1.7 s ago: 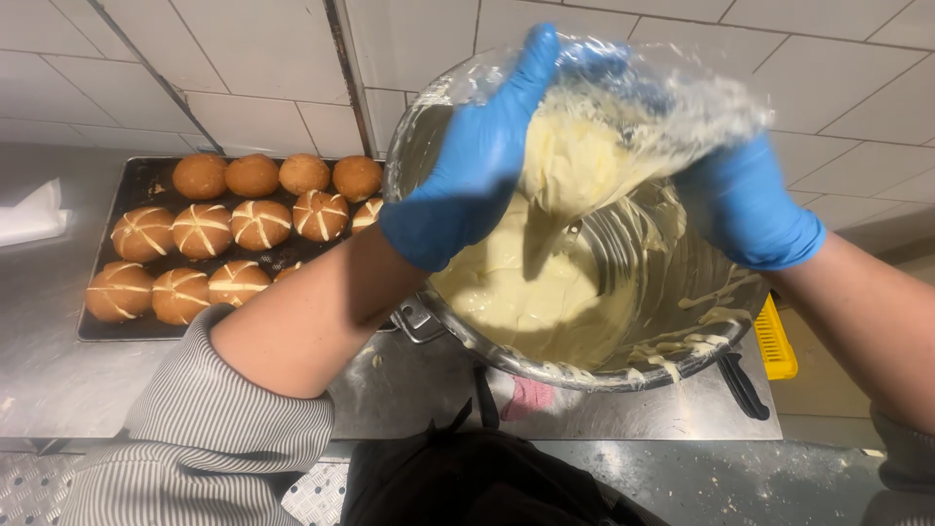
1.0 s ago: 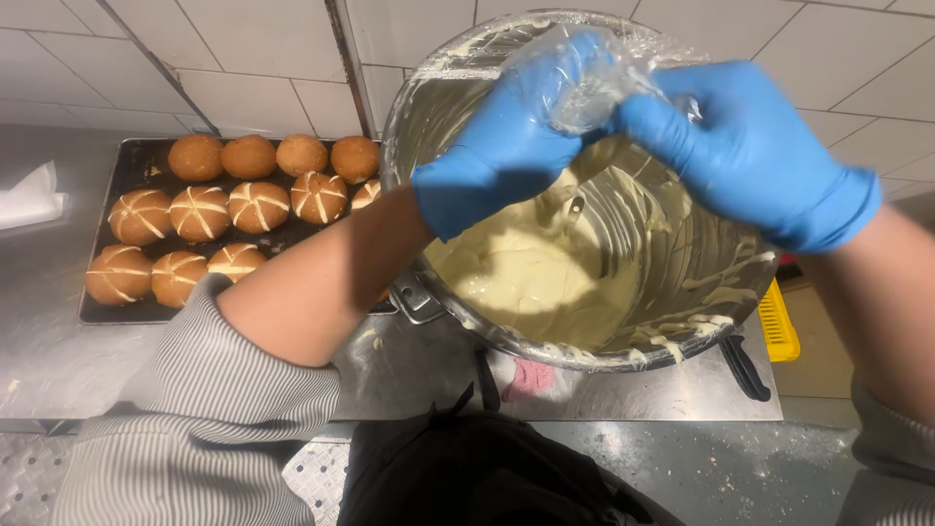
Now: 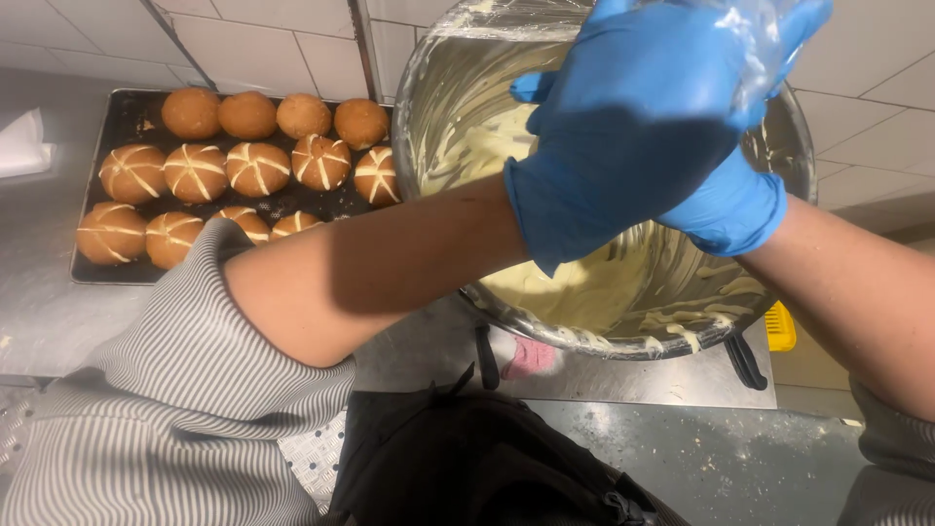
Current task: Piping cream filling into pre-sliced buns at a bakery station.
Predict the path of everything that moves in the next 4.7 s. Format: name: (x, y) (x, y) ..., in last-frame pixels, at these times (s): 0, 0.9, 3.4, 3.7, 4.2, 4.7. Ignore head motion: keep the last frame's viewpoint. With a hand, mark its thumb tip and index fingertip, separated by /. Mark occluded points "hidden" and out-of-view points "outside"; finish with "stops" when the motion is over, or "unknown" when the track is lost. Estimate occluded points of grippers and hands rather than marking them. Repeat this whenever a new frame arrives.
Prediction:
clear piping bag of cream: (716, 95) (730, 208) (625, 495) (532, 434) (367, 325) (353, 320)
left hand: outside (557, 243)/(542, 125) (301, 376)/(294, 352) stops
right hand: (629, 129)/(623, 90) (900, 138)/(815, 213) (661, 447)/(646, 466) (564, 413)/(548, 431) (399, 290)/(381, 302) (369, 286)/(356, 306)

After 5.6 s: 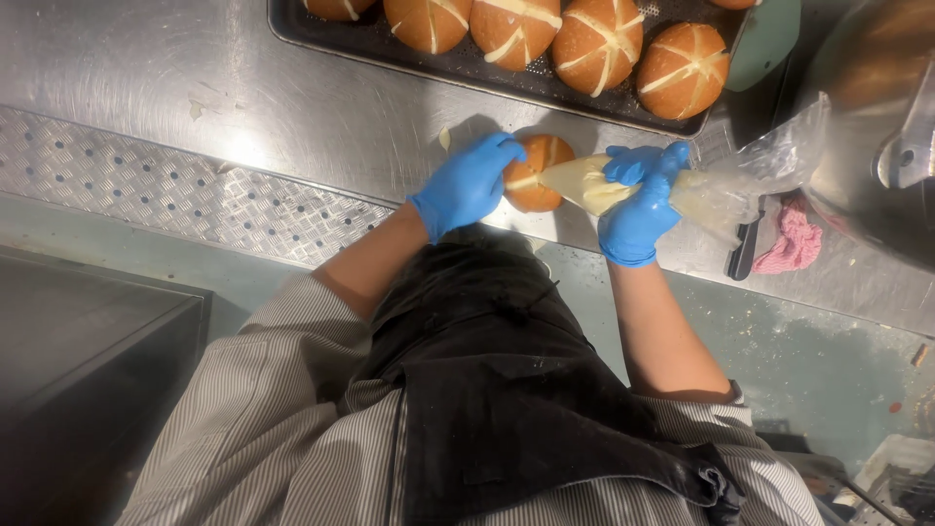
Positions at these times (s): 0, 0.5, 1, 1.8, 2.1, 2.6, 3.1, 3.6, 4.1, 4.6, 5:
clear piping bag of cream: (614, 184) (610, 188) (639, 194) (636, 197) (627, 200) (645, 216) (636, 212) (635, 219) (641, 231) (679, 237) (691, 277)
round sliced golden bun: (538, 172) (556, 174) (569, 175) (579, 182) (583, 187) (591, 196) (597, 196) (596, 200) (598, 204) (577, 201) (581, 202)
left hand: (497, 172)/(525, 155) (510, 210)/(532, 174) (524, 169)/(557, 153) (534, 186)/(563, 166) (529, 217)/(559, 192) (548, 193)/(577, 185) (536, 193)/(568, 163) (547, 203)/(583, 182) (556, 196)/(602, 172) (545, 229)/(548, 217) (566, 223)/(556, 204)
right hand: (673, 152)/(637, 171) (667, 155)/(627, 177) (705, 164)/(660, 186) (709, 171)/(667, 192) (692, 173)/(654, 191) (723, 195)/(681, 208) (699, 187)/(659, 203) (699, 204)/(656, 219) (701, 220)/(662, 233) (780, 224)/(739, 238) (759, 275)/(724, 266)

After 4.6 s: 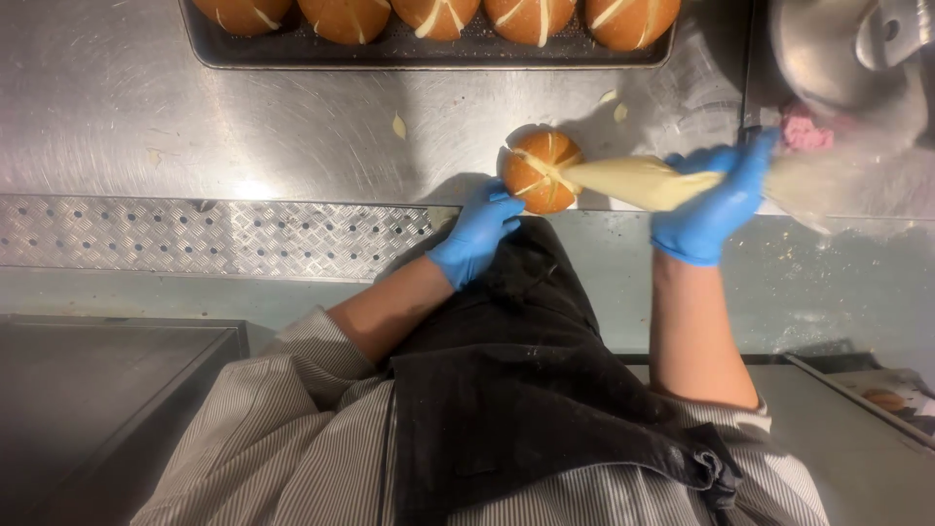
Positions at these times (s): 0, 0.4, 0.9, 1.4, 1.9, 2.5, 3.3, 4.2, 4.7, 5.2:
clear piping bag of cream: (657, 184) (686, 222) (682, 214) (597, 140) (578, 186) (647, 210) (723, 200) (675, 162) (633, 150) (641, 147)
round sliced golden bun: (544, 171) (549, 171) (489, 129) outside outside outside hidden hidden hidden hidden
round sliced golden bun: hidden hidden hidden outside outside outside (560, 162) (569, 140) (576, 142) (580, 137)
left hand: (521, 206)/(524, 193) (543, 195)/(531, 177) (435, 135)/(471, 106) outside outside outside (552, 222)/(555, 162) (553, 203)/(547, 157) (540, 198)/(544, 168) (537, 153)/(575, 109)
right hand: (767, 144)/(724, 170) (763, 203)/(718, 203) (771, 185)/(712, 192) (676, 120)/(624, 124) (656, 186)/(599, 178) (742, 223)/(686, 193) (822, 175)/(761, 182) (776, 124)/(715, 143) (687, 108)/(649, 143) (715, 101)/(670, 139)

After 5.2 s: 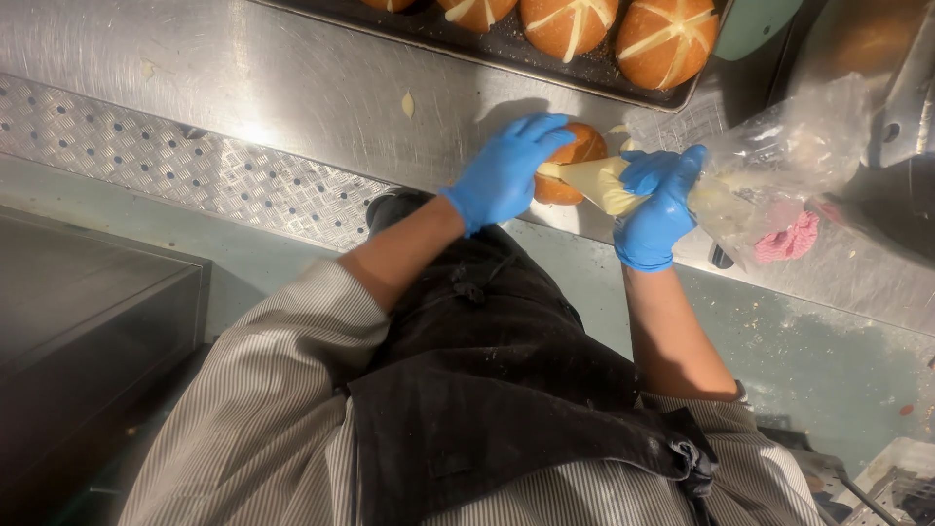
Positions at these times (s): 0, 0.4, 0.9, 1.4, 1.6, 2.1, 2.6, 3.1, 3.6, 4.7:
clear piping bag of cream: (621, 184) (611, 186) (619, 185) (606, 186) (617, 191) (599, 191) (621, 207) (610, 210) (610, 220) (626, 224)
round sliced golden bun: (568, 162) (564, 171) (573, 169) (572, 171) (575, 172) (571, 181) (575, 189) (573, 193) (574, 194) (588, 196)
left hand: (526, 168)/(569, 135) (517, 193)/(544, 165) (532, 171)/(575, 140) (514, 208)/(538, 181) (532, 169)/(571, 141) (522, 212)/(548, 184) (539, 177)/(568, 164) (521, 198)/(536, 187) (532, 220)/(533, 199) (536, 199)/(577, 180)
right hand: (693, 156)/(648, 182) (679, 164)/(635, 190) (690, 156)/(656, 181) (640, 172)/(621, 184) (660, 174)/(637, 187) (636, 173)/(620, 186) (653, 196)/(637, 208) (623, 189)/(618, 204) (647, 209)/(629, 221) (656, 223)/(634, 232)

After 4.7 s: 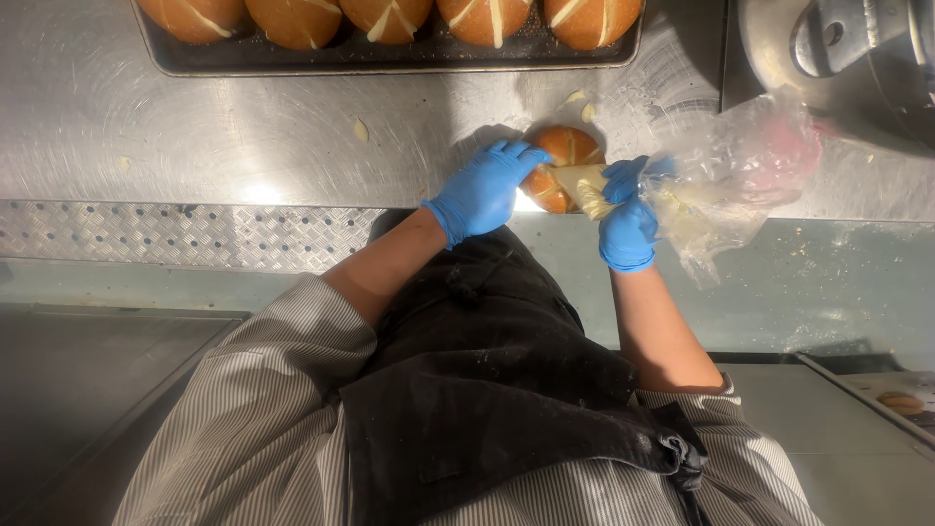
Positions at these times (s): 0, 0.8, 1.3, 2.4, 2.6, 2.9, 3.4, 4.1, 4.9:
clear piping bag of cream: (606, 188) (618, 186) (725, 233) (593, 230) (579, 250) (569, 268) (549, 269) (613, 235) (622, 165)
round sliced golden bun: (562, 168) (575, 166) (556, 166) outside outside outside outside outside hidden
round sliced golden bun: hidden hidden hidden outside outside outside outside (401, 82) (499, 144)
left hand: (509, 186)/(545, 156) (517, 206)/(540, 189) (533, 194)/(530, 179) outside outside outside outside (411, 138)/(456, 66) (494, 192)/(496, 160)
right hand: (636, 180)/(619, 193) (604, 171)/(628, 185) (832, 215)/(782, 225) (662, 238)/(616, 230) (645, 268)/(604, 245) (636, 292)/(596, 273) (625, 290)/(577, 266) (710, 236)/(654, 223) (718, 127)/(665, 148)

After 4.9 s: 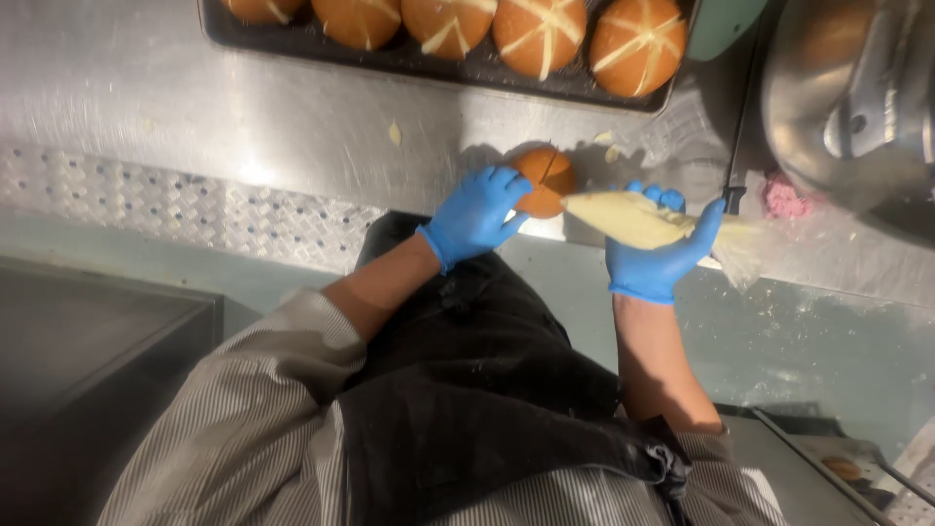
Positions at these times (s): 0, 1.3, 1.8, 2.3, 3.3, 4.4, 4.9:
clear piping bag of cream: (637, 219) (595, 176) (611, 191) (599, 191) (617, 196) (616, 197) (666, 234)
round sliced golden bun: (542, 181) (563, 170) (574, 181) (573, 181) (603, 176) (595, 181) (590, 185)
left hand: (519, 220)/(527, 193) (522, 219)/(531, 202) (522, 199)/(543, 194) (520, 220)/(536, 192) (534, 225)/(572, 201) (529, 220)/(562, 193) (539, 190)/(574, 168)
right hand: (722, 204)/(676, 213) (638, 143)/(609, 165) (647, 170)/(618, 187) (577, 179)/(618, 153) (653, 176)/(633, 181) (663, 164)/(636, 176) (760, 200)/(721, 228)

